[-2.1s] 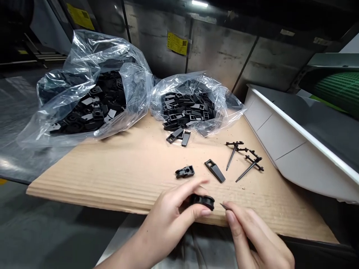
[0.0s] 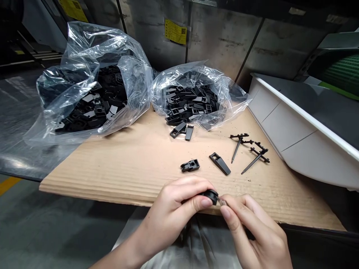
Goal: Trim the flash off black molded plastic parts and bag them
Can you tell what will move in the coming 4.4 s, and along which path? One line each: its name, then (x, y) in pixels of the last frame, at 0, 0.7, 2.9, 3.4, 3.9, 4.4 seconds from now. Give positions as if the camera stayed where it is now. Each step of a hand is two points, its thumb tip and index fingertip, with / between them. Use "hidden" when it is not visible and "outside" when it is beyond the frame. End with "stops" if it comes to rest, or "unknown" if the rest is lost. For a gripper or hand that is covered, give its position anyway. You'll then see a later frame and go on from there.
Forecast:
black curved plastic clip: (190, 166) (190, 166) (190, 166) (195, 169) (213, 187) (212, 193)
metal trimming knife: (222, 202) (233, 206) hidden hidden (234, 201) (245, 182)
left hand: (212, 197)/(220, 201) (211, 204)/(226, 202) (121, 80)/(112, 58) (199, 170)/(196, 168) (212, 192)/(223, 185) (210, 194)/(224, 188)
right hand: (224, 213)/(216, 206) (241, 210)/(235, 227) unknown

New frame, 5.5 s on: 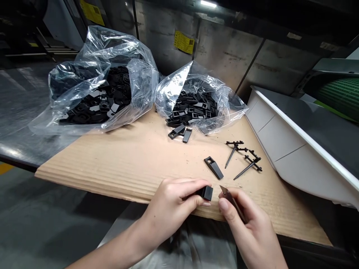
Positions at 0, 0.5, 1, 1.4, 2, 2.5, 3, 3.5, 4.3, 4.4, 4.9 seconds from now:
black curved plastic clip: (205, 193) (204, 188) (199, 191) (201, 193) (203, 198) (204, 201) (200, 192) (200, 196) (203, 204) (205, 206) (207, 214)
metal trimming knife: (229, 197) (240, 198) (220, 201) (224, 200) (217, 206) (215, 208) (241, 200) (218, 203) (233, 209) (224, 210) (217, 215)
left hand: (201, 196)/(217, 191) (206, 195)/(211, 185) (205, 198)/(212, 190) (205, 198)/(213, 195) (203, 199)/(214, 202) (203, 200)/(215, 205) (205, 199)/(211, 182) (204, 203)/(208, 180) (196, 200)/(213, 201) (196, 200)/(213, 202) (203, 208)/(217, 211)
right hand: (220, 200)/(218, 203) (233, 203)/(225, 197) (221, 211)/(217, 203) (224, 210)/(220, 203) (221, 216)/(213, 212) (220, 216)/(211, 215) (239, 212)/(228, 198) (221, 213)/(210, 203) (235, 219)/(226, 215) (230, 219)/(220, 217) (218, 219)/(219, 240)

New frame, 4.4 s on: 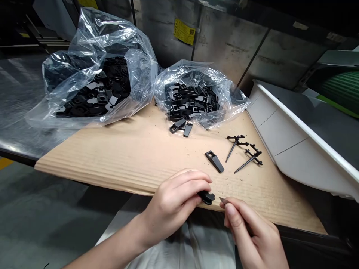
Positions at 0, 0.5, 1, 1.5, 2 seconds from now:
black curved plastic clip: (206, 197) (208, 205) (208, 203) (205, 198) (203, 198)
metal trimming knife: (225, 202) (218, 206) (213, 227) (225, 207) (205, 219)
left hand: (197, 192)/(214, 194) (204, 199)/(218, 202) (206, 199)/(217, 202) (206, 190)/(214, 199) (204, 188)/(213, 198)
right hand: (230, 210)/(220, 208) (219, 210)/(219, 230) (217, 226)/(210, 237) (226, 220)/(219, 207) (211, 227)/(201, 227)

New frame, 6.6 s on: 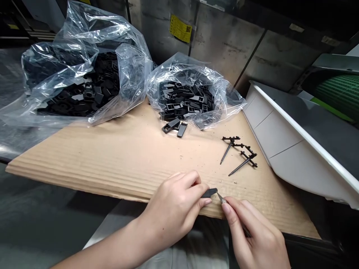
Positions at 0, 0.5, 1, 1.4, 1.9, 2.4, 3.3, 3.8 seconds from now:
metal trimming knife: (222, 200) (221, 199) (221, 198) (220, 195) (226, 181) (233, 189) (220, 199) (215, 201)
left hand: (205, 196)/(212, 192) (206, 196)/(209, 196) (206, 196)/(208, 198) (206, 197)/(206, 202) (206, 196)/(205, 201) (200, 190)/(210, 175) (200, 189)/(207, 191) (201, 188)/(205, 194)
right hand: (228, 211)/(220, 204) (226, 210)/(218, 205) (226, 208)/(221, 208) (223, 203)/(217, 208) (227, 189)/(221, 189) (237, 201)/(229, 185) (244, 215)/(226, 208) (236, 212)/(217, 199)

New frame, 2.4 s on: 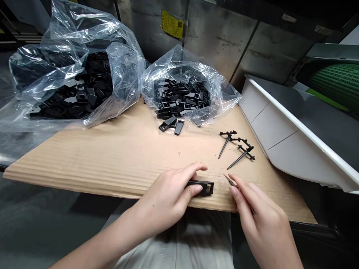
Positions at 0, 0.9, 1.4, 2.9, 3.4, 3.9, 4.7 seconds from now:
flat black lever with square hole: (201, 188) (203, 189) (205, 190) (209, 181) (200, 176) (203, 178) (201, 189)
metal trimming knife: (231, 182) (219, 192) (214, 195) (241, 210) (230, 196) (215, 186) (211, 197)
left hand: (198, 184)/(208, 170) (199, 184)/(206, 186) (199, 183)/(204, 189) (207, 179)/(207, 163) (200, 175)/(208, 175) (202, 177)/(208, 186) (203, 177)/(202, 199)
right hand: (235, 193)/(227, 179) (242, 206)/(225, 201) (234, 204)/(216, 192) (227, 204)/(224, 193) (230, 206)/(220, 182) (214, 197)/(207, 185) (214, 207)/(207, 210)

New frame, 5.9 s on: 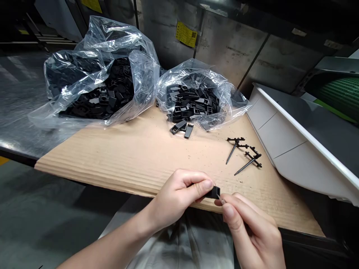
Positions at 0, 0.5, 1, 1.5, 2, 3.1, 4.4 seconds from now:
flat black lever with square hole: (212, 193) (214, 191) (215, 193) (212, 197) (212, 194) (215, 180) (207, 179)
metal trimming knife: (222, 201) (227, 194) (227, 189) (227, 196) (212, 213) (235, 191) (221, 189)
left hand: (214, 182)/(207, 205) (213, 183)/(216, 201) (213, 183)/(214, 203) (214, 184)/(207, 207) (213, 185)/(204, 206) (212, 176)/(224, 180) (209, 180)/(216, 174)
right hand: (226, 209)/(215, 212) (230, 205)/(222, 203) (228, 198)/(221, 197) (230, 193)/(224, 214) (220, 209)/(220, 232) (233, 201)/(224, 183) (224, 195)/(212, 193)

